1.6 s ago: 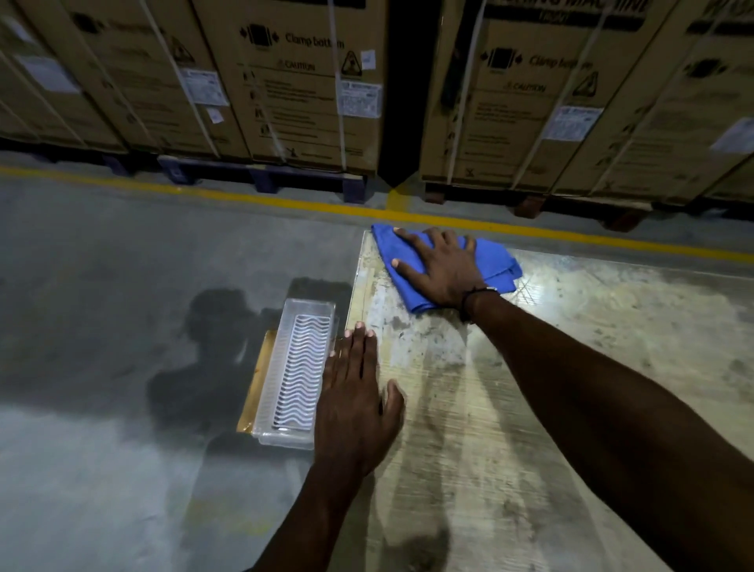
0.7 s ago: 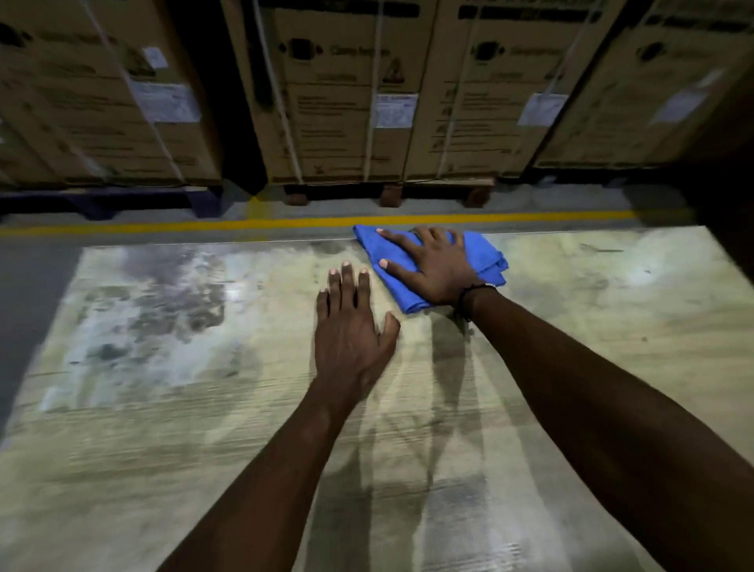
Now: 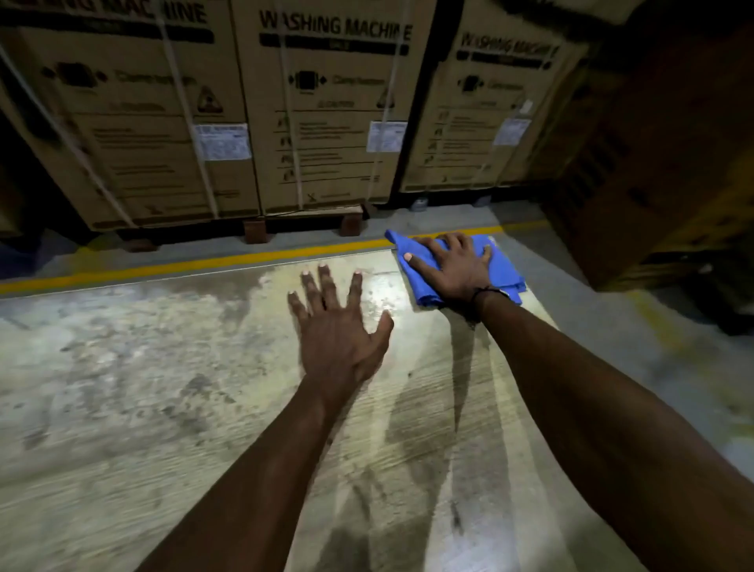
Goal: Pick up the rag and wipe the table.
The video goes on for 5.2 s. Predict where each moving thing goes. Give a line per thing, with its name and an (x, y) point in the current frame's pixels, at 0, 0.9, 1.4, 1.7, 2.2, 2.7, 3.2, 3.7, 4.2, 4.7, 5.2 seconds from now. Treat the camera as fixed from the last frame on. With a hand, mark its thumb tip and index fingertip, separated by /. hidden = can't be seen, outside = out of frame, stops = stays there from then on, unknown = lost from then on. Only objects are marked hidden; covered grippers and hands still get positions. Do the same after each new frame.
blue cloth rag: (455, 270) (584, 425) outside outside outside outside outside outside outside outside hidden
left hand: (385, 313)/(354, 270) (449, 421)/(425, 357) outside outside unknown
right hand: (409, 257)/(419, 243) (535, 402)/(551, 365) outside outside unknown

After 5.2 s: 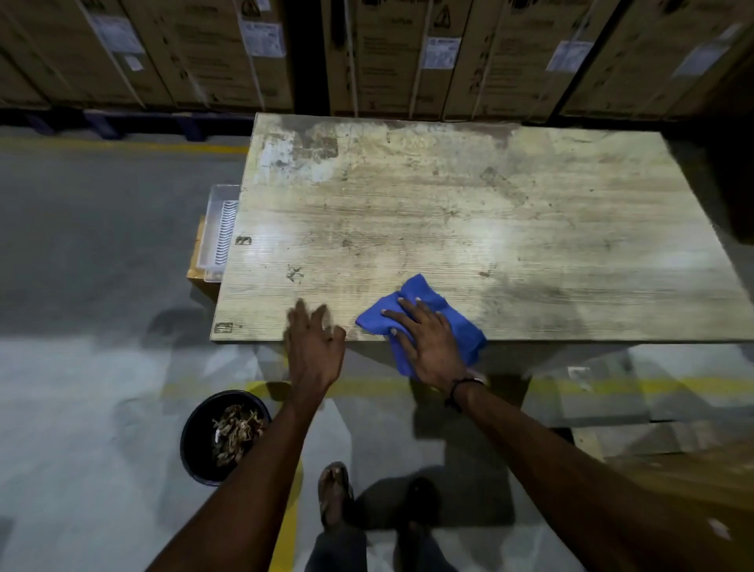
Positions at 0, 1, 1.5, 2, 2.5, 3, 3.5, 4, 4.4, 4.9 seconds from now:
blue cloth rag: (422, 327) (483, 233) (564, 31) outside outside outside outside outside outside outside
left hand: (337, 328)/(323, 310) (470, 149)/(492, 141) outside outside outside outside outside outside outside outside
right hand: (396, 329)/(386, 309) (536, 199)/(538, 108) outside outside outside outside outside outside outside outside

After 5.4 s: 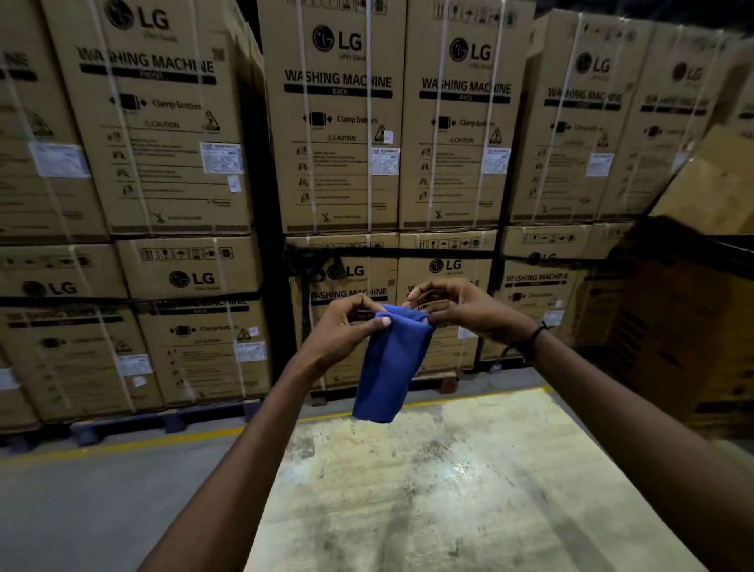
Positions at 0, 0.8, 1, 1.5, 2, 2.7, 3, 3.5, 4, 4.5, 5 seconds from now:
blue cloth rag: (391, 360) (385, 340) (377, 337) (390, 323) (392, 314) (350, 371) (255, 468) outside outside (110, 552) (179, 529)
left hand: (386, 318)/(384, 317) (369, 289)/(355, 283) (364, 285)/(349, 286) (376, 310)/(372, 287) (387, 316)/(384, 278) (369, 398)/(320, 315) (260, 513)/(214, 405) outside outside/(32, 568) (98, 567)/(108, 506) (168, 547)/(178, 508)
right hand: (428, 318)/(413, 299) (405, 304)/(421, 292) (402, 314)/(405, 302) (399, 305)/(397, 265) (402, 311)/(402, 253) (367, 373)/(355, 315) (286, 488)/(263, 400) outside outside/(88, 557) outside/(145, 504) (183, 549)/(198, 505)

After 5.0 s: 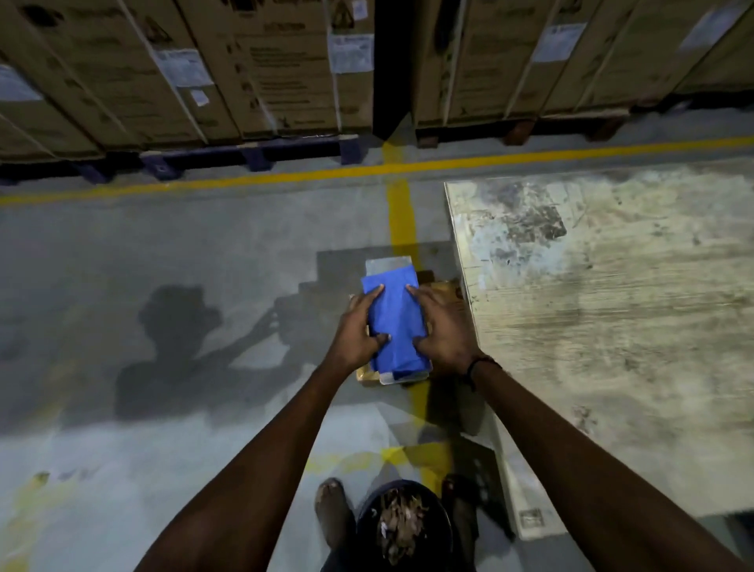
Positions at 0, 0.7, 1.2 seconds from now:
right hand: (414, 345)/(409, 291) (401, 339)/(400, 309) (404, 335)/(400, 309)

